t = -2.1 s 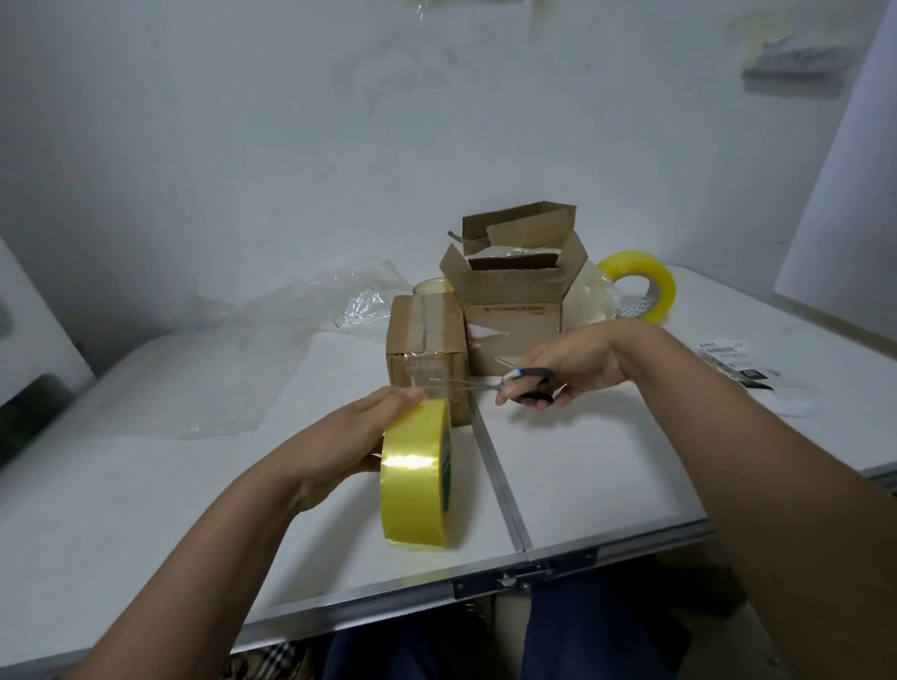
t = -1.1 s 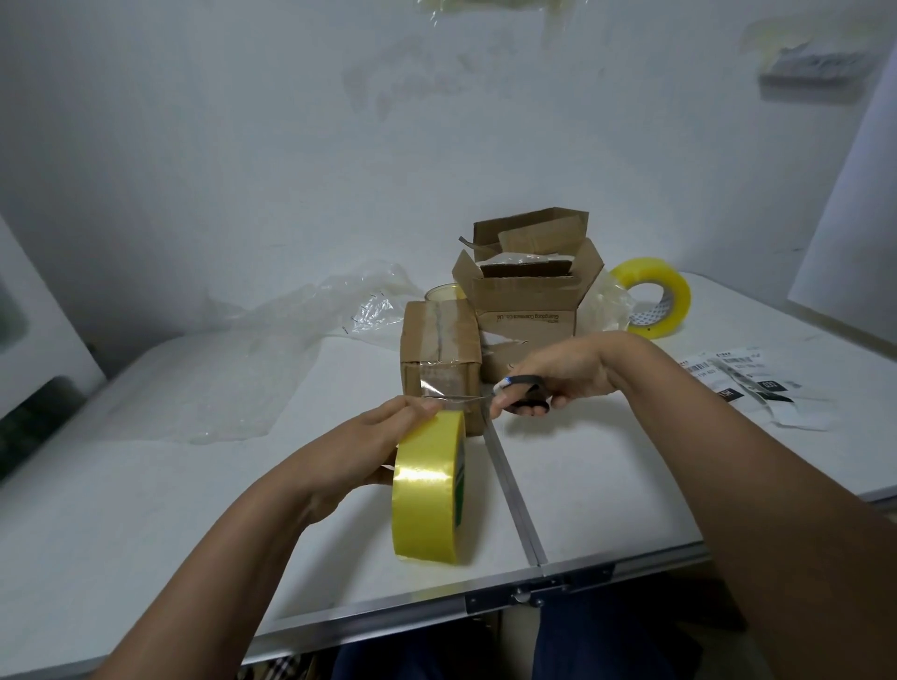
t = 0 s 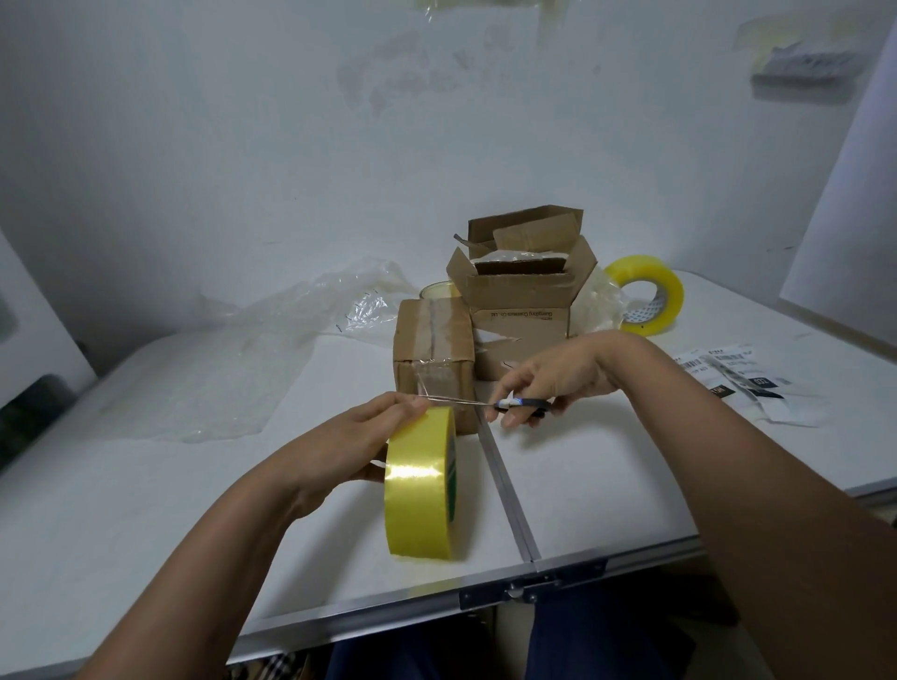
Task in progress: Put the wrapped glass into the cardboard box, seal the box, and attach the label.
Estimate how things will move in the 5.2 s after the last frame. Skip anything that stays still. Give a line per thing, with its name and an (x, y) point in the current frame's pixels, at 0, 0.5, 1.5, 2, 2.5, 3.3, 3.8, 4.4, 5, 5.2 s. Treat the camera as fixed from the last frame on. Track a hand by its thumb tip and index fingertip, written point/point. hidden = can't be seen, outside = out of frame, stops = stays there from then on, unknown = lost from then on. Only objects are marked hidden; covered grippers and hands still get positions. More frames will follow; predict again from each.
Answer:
yellow tape roll with green core: (421, 482) (419, 489) (577, 379) (570, 358) (567, 355) stops
black-handled scissors: (499, 405) (545, 415) (564, 435) (558, 427) (507, 453) (501, 460) stops
small taped cardboard box: (435, 356) (435, 356) (435, 356) (435, 356) (435, 356) (434, 365) (430, 361) (412, 399) (405, 391) (411, 385)
left hand: (422, 399)/(443, 407) (428, 410)/(447, 410) (538, 324)/(546, 339) (525, 394)/(536, 389) (525, 399)/(530, 398) (416, 342)/(436, 334) (416, 344)/(434, 335) (376, 329)/(379, 317) (380, 373)/(355, 369) (392, 376)/(348, 376)
right hand: (506, 424)/(493, 422) (552, 432)/(571, 423) (591, 377)/(581, 382) (555, 308)/(579, 314) (543, 300)/(564, 310) (468, 353)/(445, 353) (431, 424)/(415, 423) (497, 376)/(487, 371) (453, 371)/(463, 381) (470, 371)/(474, 390)

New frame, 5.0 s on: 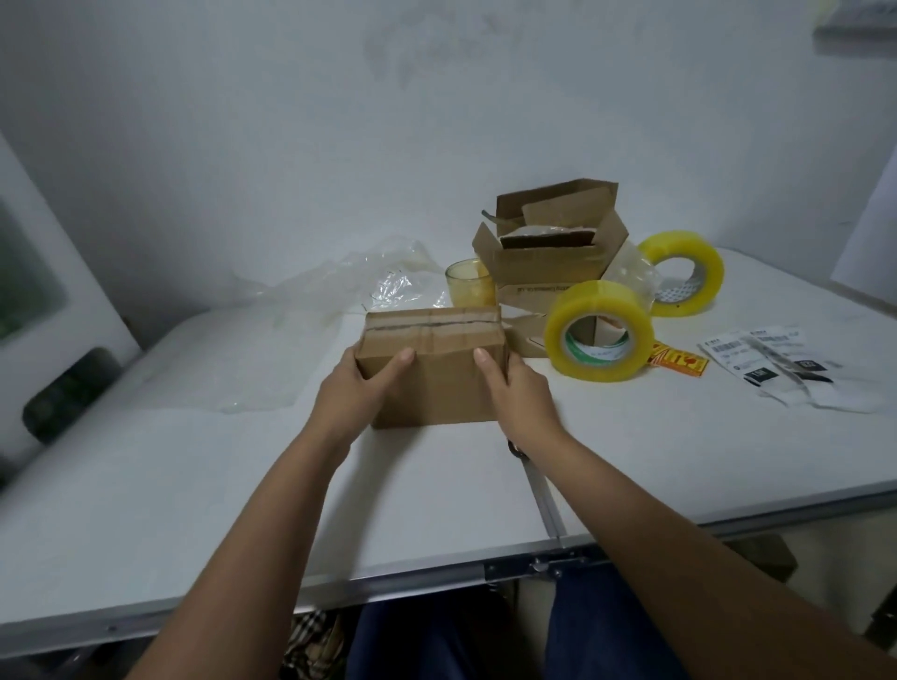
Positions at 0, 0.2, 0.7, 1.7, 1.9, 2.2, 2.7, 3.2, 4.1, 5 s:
yellow and red fragile sticker: (669, 358) (669, 358) (669, 358) (660, 348) (671, 328) (700, 281) (532, 333) (504, 363) (500, 378) (490, 391)
left hand: (407, 349)/(382, 345) (419, 352)/(376, 352) (569, 396)/(596, 395) (582, 380)/(610, 387) (590, 379)/(616, 386) (624, 328)/(630, 317) (517, 340)/(523, 338) (467, 352)/(480, 356) (458, 375)/(470, 388) (482, 387)/(491, 395)
right hand: (481, 348)/(490, 359) (497, 348)/(500, 368) (696, 359)/(685, 338) (649, 349)/(650, 345) (659, 328)/(662, 325) (671, 279)/(680, 267) (535, 328)/(537, 310) (511, 347)/(503, 347) (500, 356)/(494, 345) (488, 386)/(487, 390)

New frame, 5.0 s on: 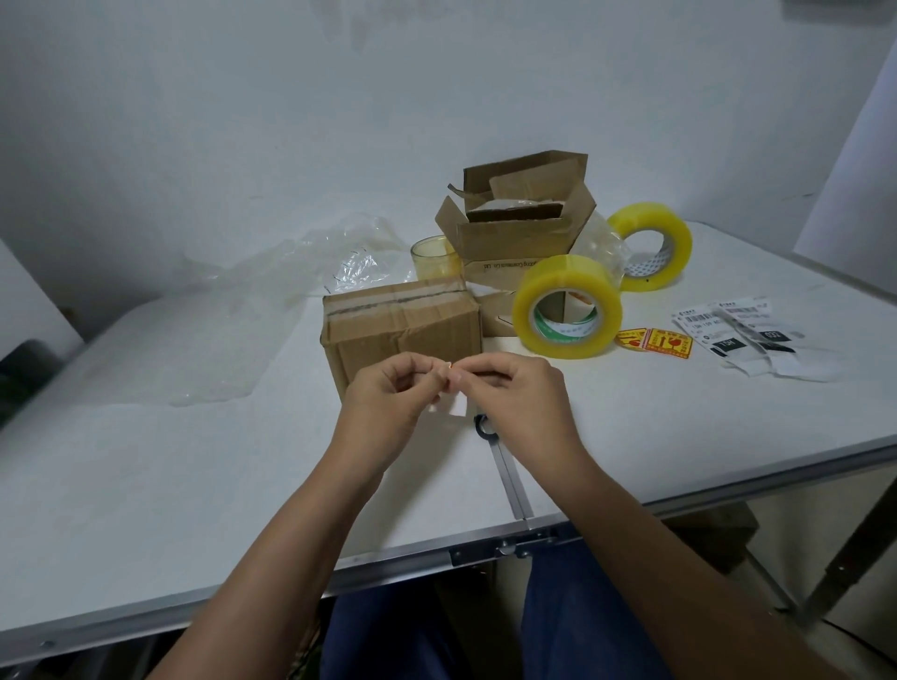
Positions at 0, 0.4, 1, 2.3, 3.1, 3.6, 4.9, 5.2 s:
yellow and red fragile sticker: (450, 373) (451, 377) hidden (490, 345) (423, 355) (362, 371) (359, 363) (360, 361)
small white sticker backing paper: hidden (472, 381) (597, 332) hidden hidden (525, 380) stops
left hand: (444, 369)/(454, 376) (444, 373)/(453, 383) (510, 345)/(500, 350) (493, 347)/(488, 331) (367, 357)/(380, 336) (328, 365)/(347, 314) (345, 355)/(351, 323) (343, 356)/(351, 323)
right hand: (451, 368)/(449, 372) (488, 360)/(475, 365) (628, 330)/(616, 331) (506, 319)/(488, 324) (451, 335)/(450, 339) (386, 353)/(385, 348) (352, 348)/(370, 320) (379, 349)/(387, 321)

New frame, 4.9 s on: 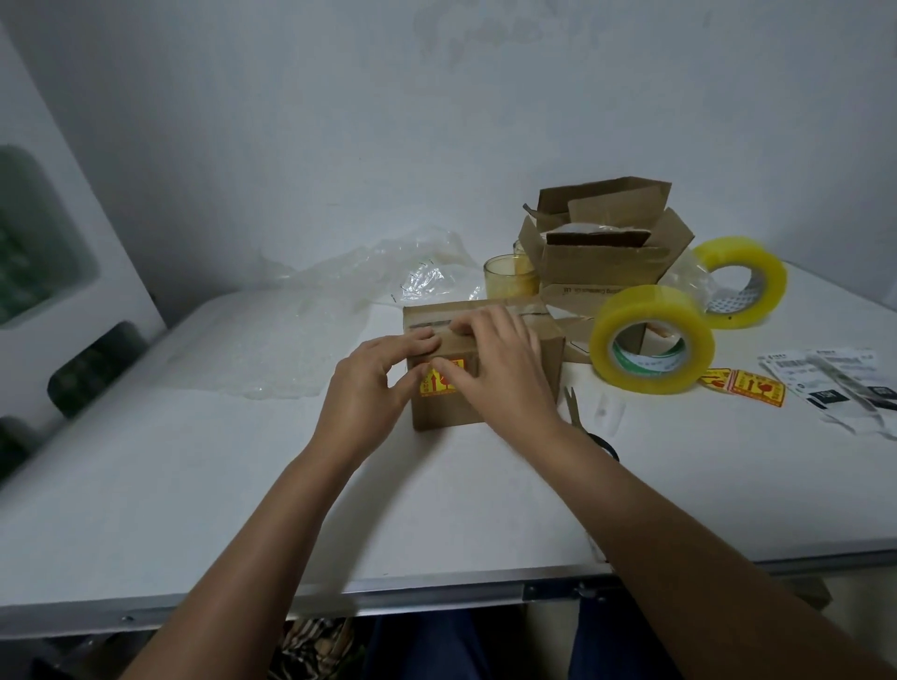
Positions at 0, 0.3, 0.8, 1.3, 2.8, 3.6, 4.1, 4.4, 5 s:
white shipping label: (816, 386) (816, 386) (816, 386) (816, 386) (812, 369) (653, 329) (550, 386) (551, 387) (524, 338)
left hand: (427, 367)/(436, 336) (424, 368)/(435, 336) (421, 397)/(433, 344) (411, 387)/(437, 324) (660, 399)/(682, 405) (641, 320)/(658, 344) (506, 381)/(517, 376) (506, 370)/(517, 376) (517, 391)/(527, 401)
right hand: (434, 361)/(453, 334) (460, 365)/(470, 337) (475, 378)/(463, 327) (515, 362)/(492, 330) (847, 364)/(834, 369) (679, 356)/(678, 358) (577, 315)/(576, 303) (549, 332)/(547, 338) (554, 344)/(560, 331)

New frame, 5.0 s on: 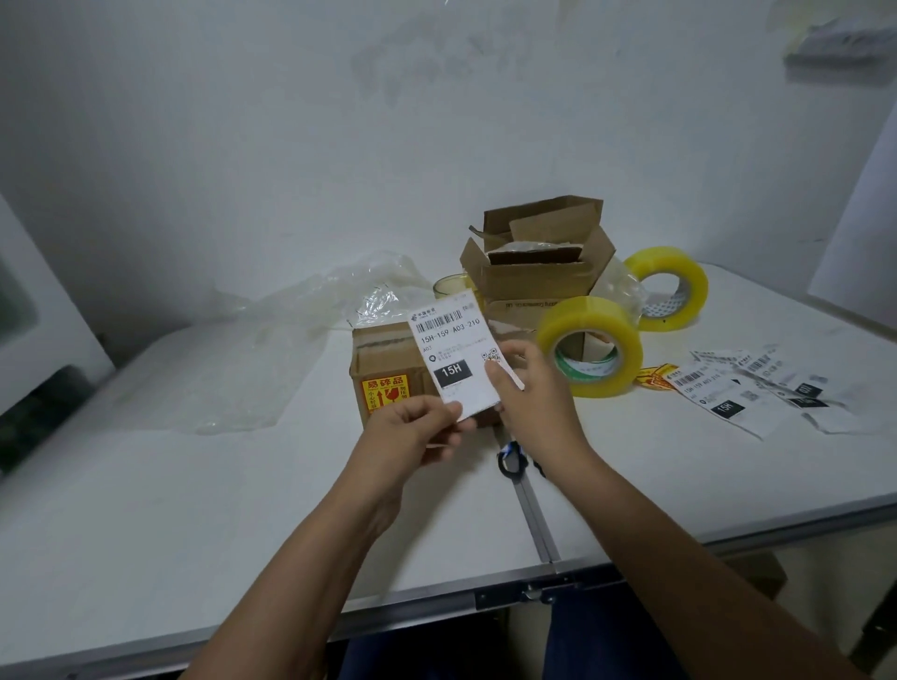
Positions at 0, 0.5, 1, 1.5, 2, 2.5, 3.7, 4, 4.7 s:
white shipping label: (461, 355) (478, 352) (487, 350) (495, 350) (539, 340) (639, 318) (457, 313) (414, 327) (404, 307)
white label backing sheet: hidden hidden hidden (457, 361) (437, 363) (538, 396) hidden hidden hidden
left hand: (457, 406)/(468, 415) (462, 411)/(476, 414) (466, 378)/(473, 389) (423, 374)/(423, 382) (374, 361)/(366, 372) (526, 378)/(527, 378) (419, 263)/(403, 285) (405, 311)/(385, 277) (412, 277)/(374, 245)
right hand: (492, 358)/(497, 346) (506, 360)/(500, 350) (468, 366)/(466, 373) (533, 326)/(518, 332) (586, 321)/(574, 328) (689, 300)/(675, 306) (486, 333)/(452, 311) (452, 313)/(433, 299) (440, 313)/(411, 279)

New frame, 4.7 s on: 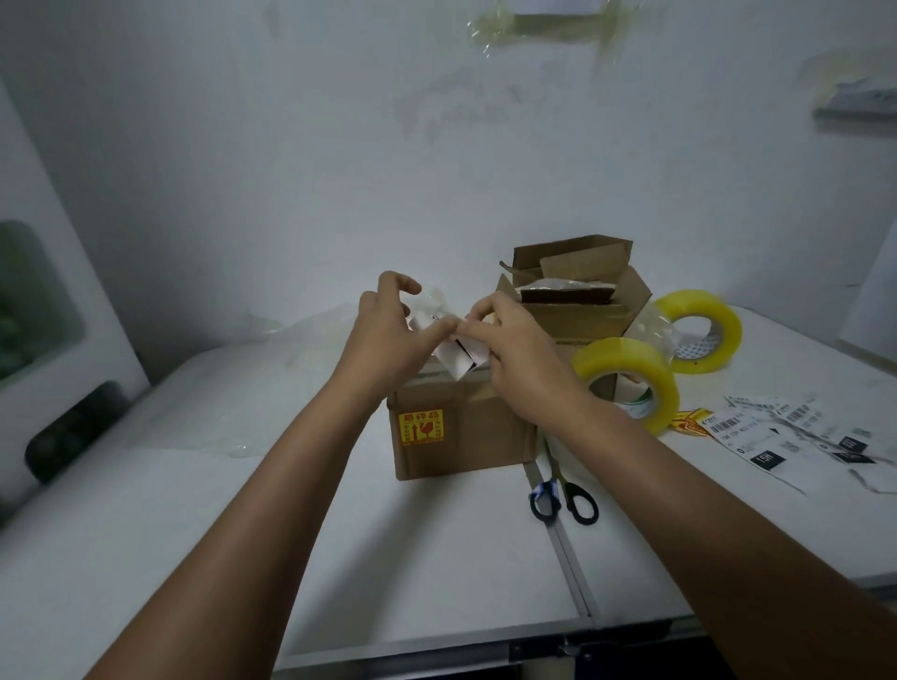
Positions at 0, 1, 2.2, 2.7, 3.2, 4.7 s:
white shipping label: (451, 346) (454, 330) (454, 372) (452, 372) (451, 372) (445, 376)
left hand: (454, 315)/(418, 282) (403, 307)/(391, 298) (403, 351)/(410, 346) (402, 355)/(408, 350) (402, 354)/(407, 352) (389, 362)/(397, 362)
right hand: (479, 351)/(452, 316) (502, 317)/(490, 311) (491, 358)/(489, 341) (494, 346)/(494, 336) (508, 377)/(482, 361) (428, 420)/(416, 368)

